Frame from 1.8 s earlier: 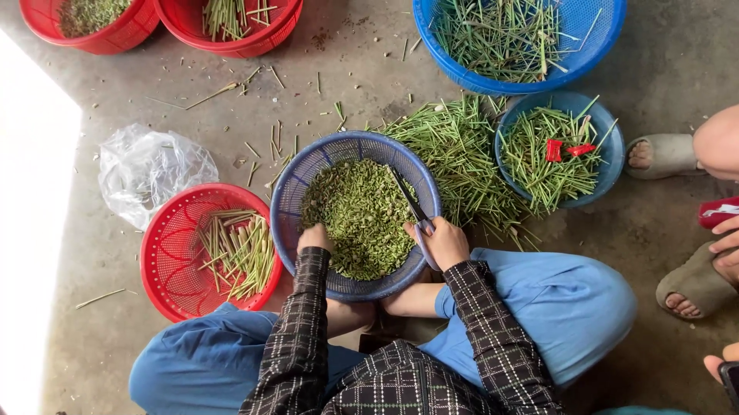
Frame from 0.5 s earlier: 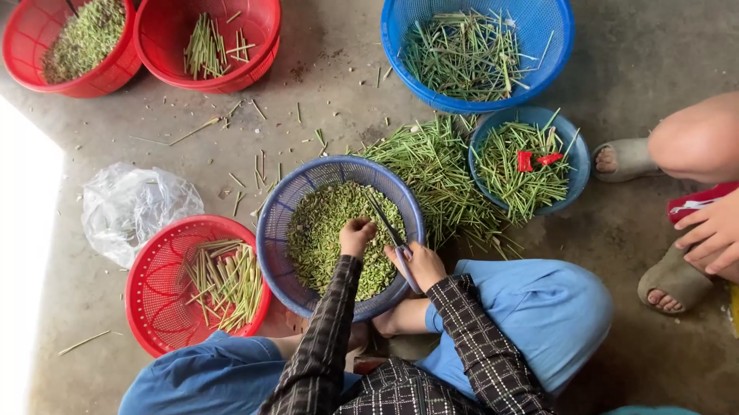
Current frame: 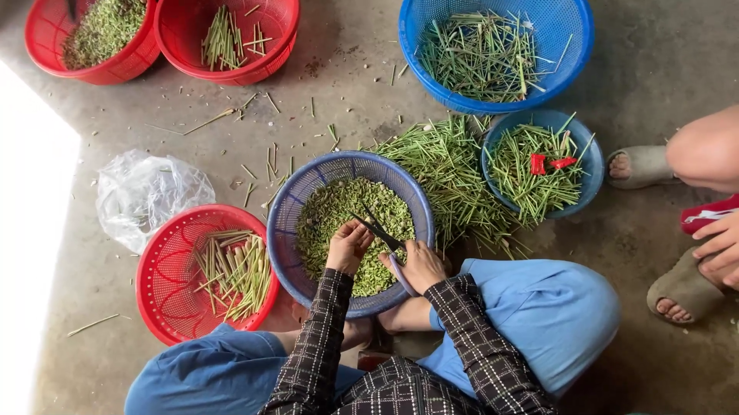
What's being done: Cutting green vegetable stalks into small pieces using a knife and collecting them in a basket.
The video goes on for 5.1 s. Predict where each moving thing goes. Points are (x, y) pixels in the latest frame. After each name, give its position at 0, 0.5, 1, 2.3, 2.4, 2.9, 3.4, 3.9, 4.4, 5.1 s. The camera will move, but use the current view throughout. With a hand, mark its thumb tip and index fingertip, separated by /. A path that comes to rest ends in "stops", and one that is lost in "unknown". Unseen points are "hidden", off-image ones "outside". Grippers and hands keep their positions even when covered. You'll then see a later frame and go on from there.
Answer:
purple-handled scissors: (390, 244) (392, 251) (400, 238) (409, 224) (409, 224) (398, 233) (395, 244) (404, 233) (397, 236) (390, 241)
bunch of green stalks: hidden hidden hidden hidden hidden hidden hidden hidden (266, 251) (226, 265)
left hand: (364, 223)/(361, 222) (364, 227)/(362, 228) (392, 273)/(389, 270) (385, 200)/(378, 198) (383, 197)/(381, 194) (373, 218)/(372, 216) (368, 225)/(369, 225) (213, 256)/(204, 259) (269, 256)/(261, 257) (232, 266)/(215, 268)
right hand: (384, 259)/(406, 251) (384, 262)/(404, 270) (392, 253)/(410, 260) (401, 236)/(418, 246) (400, 235)/(418, 248) (390, 247)/(413, 247) (382, 257)/(409, 267) (392, 251)/(417, 261) (385, 252)/(409, 259) (383, 257)/(404, 266)

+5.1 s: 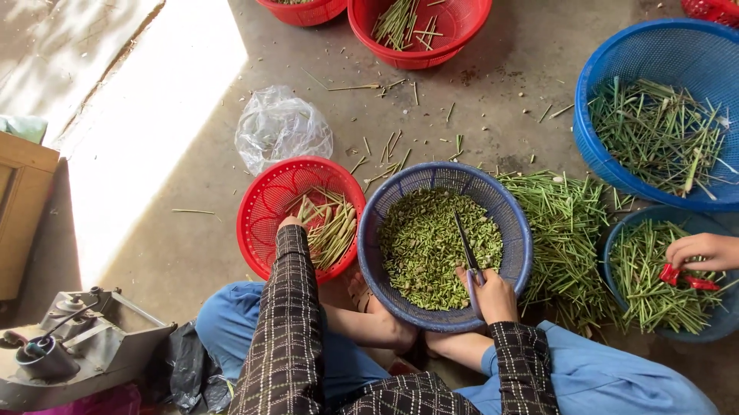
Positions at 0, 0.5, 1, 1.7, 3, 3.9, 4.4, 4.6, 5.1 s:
purple-handled scissors: (471, 262) (469, 261) (455, 246) (463, 263) (453, 286) (438, 280) (438, 278) (439, 279) (451, 272)
bunch of green stalks: (305, 211) (298, 201) (410, 239) (435, 288) (406, 241) (393, 240) (401, 250) (399, 248) (411, 255)
left hand: (310, 214)/(295, 209) (303, 214)/(297, 213) (397, 255)/(402, 242) (449, 310)/(439, 309) (419, 245)/(415, 240) (409, 241)/(409, 239) (420, 251)/(416, 253) (419, 247)/(414, 251) (422, 265)/(417, 257)
right hand: (458, 274)/(472, 291) (461, 276)/(474, 291) (457, 247)/(449, 258) (443, 277)/(458, 272) (445, 289)/(448, 308) (436, 277)/(430, 300) (434, 272)/(427, 295) (428, 293)/(428, 304) (430, 270)/(440, 289)

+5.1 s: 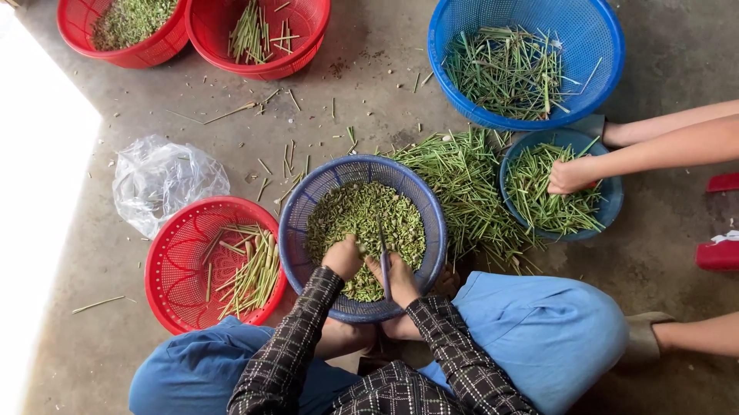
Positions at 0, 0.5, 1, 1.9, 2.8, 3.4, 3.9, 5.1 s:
purple-handled scissors: (383, 251) (401, 234) (392, 254) (363, 266) (367, 268) (362, 268) (363, 271) (390, 245)
bunch of green stalks: (346, 250) (374, 271) (340, 235) (325, 247) (320, 246) (328, 249) (323, 244) (370, 277)
left hand: (359, 255)/(352, 250) (393, 287)/(381, 248) (342, 246)/(336, 246) (335, 244)/(334, 246) (329, 242)/(330, 245) (337, 243)/(338, 248) (330, 239)/(332, 243) (379, 284)/(376, 265)
right hand: (364, 258)/(381, 271) (383, 251)/(391, 252) (378, 251)/(387, 267) (356, 279)/(364, 294) (356, 285)/(364, 299) (351, 271)/(359, 290) (361, 291)/(364, 301) (370, 254)/(384, 262)

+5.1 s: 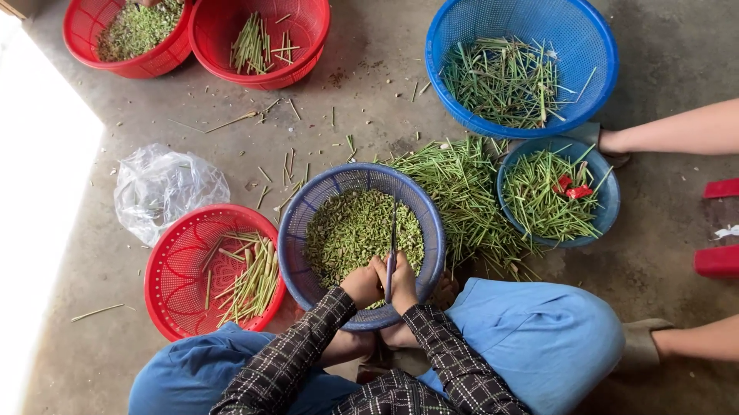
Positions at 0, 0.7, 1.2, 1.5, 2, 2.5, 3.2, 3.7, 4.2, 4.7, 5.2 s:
purple-handled scissors: (393, 249) (391, 259) (368, 274) (367, 268) (363, 270) (365, 266) (361, 268) (361, 272) (366, 275) (389, 244) (408, 239)
bunch of green stalks: (372, 280) (343, 239) (339, 241) (345, 252) (341, 249) (344, 247) (338, 241) (339, 241) (344, 245) (371, 269) (380, 275)
left hand: (381, 287)/(378, 268) (340, 247)/(338, 247) (344, 251)/(341, 250) (348, 258)/(346, 257) (336, 256)/(334, 257) (341, 254)/(336, 259) (338, 246)/(335, 251) (334, 244)/(335, 249) (342, 252)/(342, 255) (377, 278)/(374, 275) (378, 282)/(378, 276)
right hand: (372, 257)/(386, 266) (383, 256)/(384, 274) (358, 278)/(376, 294) (358, 269)/(362, 294) (356, 286)/(365, 301) (363, 286)/(368, 298) (354, 261)/(358, 294) (357, 289)/(362, 300) (363, 290)/(364, 299) (368, 258)/(380, 263) (387, 256)/(394, 259)

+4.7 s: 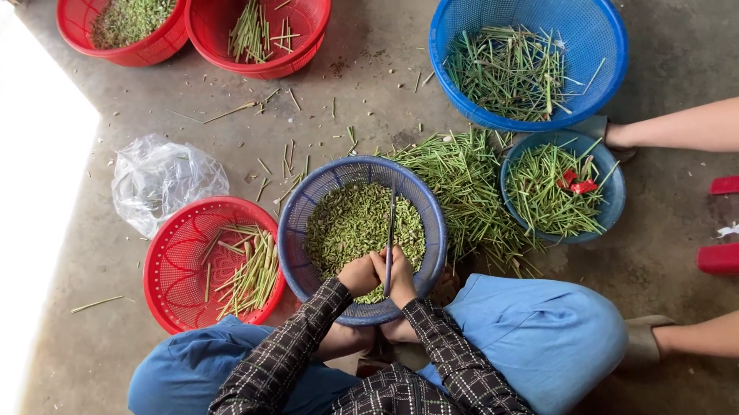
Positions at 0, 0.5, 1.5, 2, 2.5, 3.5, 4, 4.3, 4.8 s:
purple-handled scissors: (390, 240) (410, 235) (372, 266) (367, 267) stops
bunch of green stalks: (372, 265) (382, 272) (344, 245) (342, 241) (342, 245) (333, 238) (338, 245) (336, 243) (339, 248)
left hand: (378, 275)/(375, 271) (379, 278)/(379, 273) (349, 248)/(350, 252) (346, 250)/(340, 256) (350, 248)/(339, 257) (340, 241)/(336, 245) (345, 255)/(338, 264) (343, 251)/(335, 263) (347, 258)/(344, 268)
right hand: (369, 254)/(381, 259) (388, 252)/(396, 256) (371, 285)/(372, 275) (363, 281)/(375, 291) (356, 271)/(373, 280) (359, 274)/(375, 273) (355, 280)/(375, 283) (355, 281)/(376, 289) (366, 278)/(375, 287)

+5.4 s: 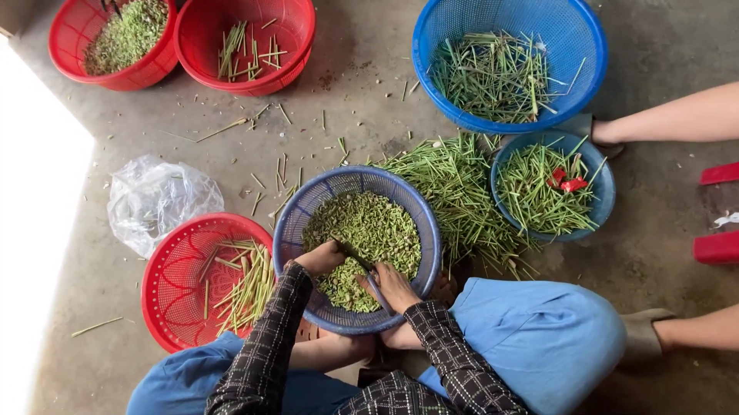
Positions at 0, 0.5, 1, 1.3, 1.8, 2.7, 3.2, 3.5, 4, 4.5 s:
purple-handled scissors: (366, 267) (365, 269) (364, 274) (370, 270) (389, 243) (394, 237) (388, 238) (380, 254) (371, 262) (364, 270)
bunch of green stalks: (338, 248) (335, 248) (334, 260) (340, 252) (371, 266) (375, 262) (364, 256) (342, 223) (345, 240) (337, 245)
left hand: (346, 253)/(346, 263) (343, 256)/(341, 267) (345, 265)/(339, 278) (348, 256)/(344, 266) (366, 276)/(365, 271) (377, 269)/(370, 271) (366, 258)/(363, 259) (344, 229)/(345, 230) (352, 241)/(344, 252) (345, 252)/(336, 256)
right hand: (358, 275)/(375, 274) (366, 284)/(374, 284) (359, 285)/(375, 283) (363, 278)/(378, 285) (370, 255)/(382, 257) (378, 253)/(387, 254) (374, 256)/(384, 256) (365, 264)/(383, 269) (359, 270)/(374, 271) (353, 280)/(374, 286)

